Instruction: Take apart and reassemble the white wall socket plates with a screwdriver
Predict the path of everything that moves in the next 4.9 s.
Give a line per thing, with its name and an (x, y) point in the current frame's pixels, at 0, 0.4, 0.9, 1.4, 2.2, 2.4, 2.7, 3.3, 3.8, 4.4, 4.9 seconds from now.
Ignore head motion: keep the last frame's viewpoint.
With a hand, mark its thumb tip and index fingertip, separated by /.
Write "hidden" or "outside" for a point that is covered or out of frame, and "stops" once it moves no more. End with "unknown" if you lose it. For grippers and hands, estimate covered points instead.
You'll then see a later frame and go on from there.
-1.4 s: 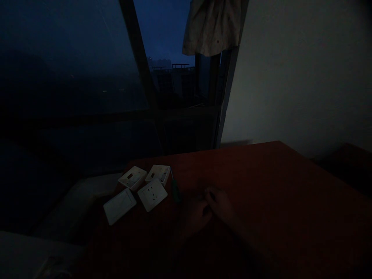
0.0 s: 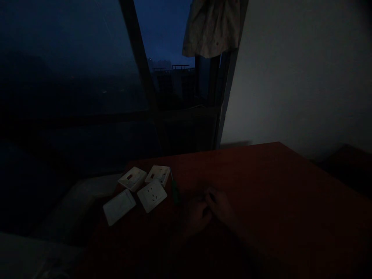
green-handled screwdriver: (174, 188) (174, 188) (174, 188) (174, 188) (174, 188) (174, 188) (174, 188) (174, 188) (174, 188) (176, 187) (194, 184)
left hand: (210, 211)/(213, 209) (210, 212)/(214, 208) (209, 211)/(213, 208) (210, 212)/(214, 209) (210, 211)/(214, 207) (210, 211)/(214, 207) (210, 211)/(215, 207) (194, 199)/(196, 202) (171, 195)/(174, 195) (182, 194)/(177, 191) (193, 196)/(192, 191)
right hand: (206, 194)/(204, 200) (206, 193)/(205, 200) (206, 194)/(205, 200) (206, 194)/(204, 200) (206, 194)/(205, 201) (206, 194)/(204, 201) (206, 194)/(205, 201) (204, 197)/(201, 202) (196, 197)/(193, 198) (198, 196)/(192, 198) (209, 194)/(203, 199)

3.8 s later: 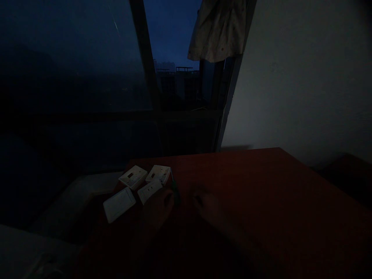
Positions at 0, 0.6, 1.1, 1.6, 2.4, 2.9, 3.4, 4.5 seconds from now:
green-handled screwdriver: (175, 188) (176, 188) (194, 185) (215, 188) (212, 190) (212, 190) (217, 189) (217, 201)
white socket back box: (159, 174) (159, 174) (159, 174) (159, 174) (160, 174) (165, 171) (193, 179) (206, 199)
left hand: (171, 195)/(174, 195) (182, 194)/(176, 191) (192, 197)/(192, 192) (191, 200)/(194, 195) (163, 185)/(156, 171) (168, 174)/(162, 166) (199, 188)/(190, 176) (208, 220)/(201, 183)
right hand: (195, 198)/(192, 199) (197, 198)/(192, 199) (208, 196)/(202, 201) (211, 195)/(208, 196) (210, 195)/(208, 195) (210, 196)/(208, 195) (214, 194)/(213, 192) (213, 208)/(212, 195)

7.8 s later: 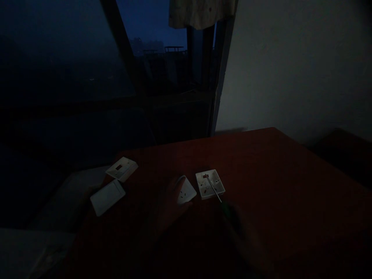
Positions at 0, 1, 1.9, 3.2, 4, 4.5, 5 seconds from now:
green-handled screwdriver: (224, 206) (221, 226) (221, 226) (234, 208) (229, 201) (222, 205) (222, 206)
white square socket cover frame: hidden hidden hidden (173, 182) (170, 175) (167, 181) (161, 181)
left hand: (187, 202)/(185, 178) (189, 202)/(184, 179) (189, 201)/(184, 178) (178, 188)/(172, 169) (171, 181)/(170, 165) (176, 185)/(171, 171) (190, 210)/(188, 184)
right hand: (225, 218)/(222, 201) (229, 239)/(221, 221) (228, 240)/(220, 222) (239, 218)/(234, 208) (232, 210)/(228, 200) (227, 212)/(223, 201) (226, 213)/(222, 202)

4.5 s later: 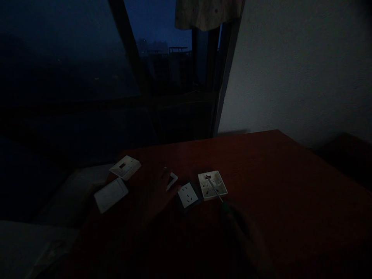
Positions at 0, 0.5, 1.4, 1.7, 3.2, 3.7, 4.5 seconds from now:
green-handled screwdriver: (224, 206) (224, 207) (227, 177) (214, 182) stops
white socket back box: (212, 184) (212, 184) (212, 184) (207, 191) stops
white five-hole socket plate: (188, 195) (190, 197) (191, 192) (201, 189) stops
left hand: (179, 185)/(173, 171) (192, 210)/(191, 184) (194, 205)/(191, 179) (204, 203)/(202, 177) stops
right hand: (229, 214)/(225, 203) (229, 215)/(224, 204) (227, 184)/(227, 181) (213, 189)/(213, 185) stops

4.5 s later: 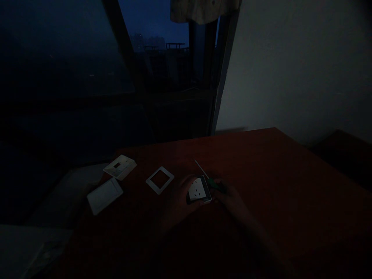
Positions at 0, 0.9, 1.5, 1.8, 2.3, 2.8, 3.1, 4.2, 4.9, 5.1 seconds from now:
left hand: (201, 203)/(200, 178) (192, 207)/(188, 177) unknown

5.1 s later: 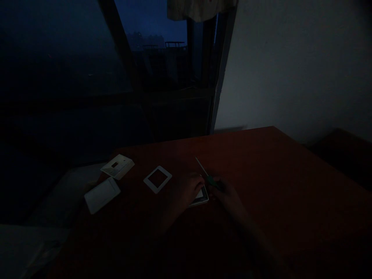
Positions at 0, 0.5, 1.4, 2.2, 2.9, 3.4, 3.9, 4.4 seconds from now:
green-handled screwdriver: (210, 180) (210, 180) (225, 165) (219, 168) (216, 172) stops
white socket back box: (201, 199) (201, 199) (193, 193) stops
white five-hole socket plate: (199, 194) (199, 194) (193, 190) stops
left hand: (202, 185)/(206, 186) (203, 186)/(205, 189) (199, 206)/(192, 176) stops
right hand: (209, 185)/(209, 183) (210, 186)/(209, 183) (236, 175)/(226, 165) (225, 160)/(223, 157) (222, 166)/(220, 161) (223, 165)/(220, 160) (221, 165)/(219, 160) (219, 165)/(217, 160)

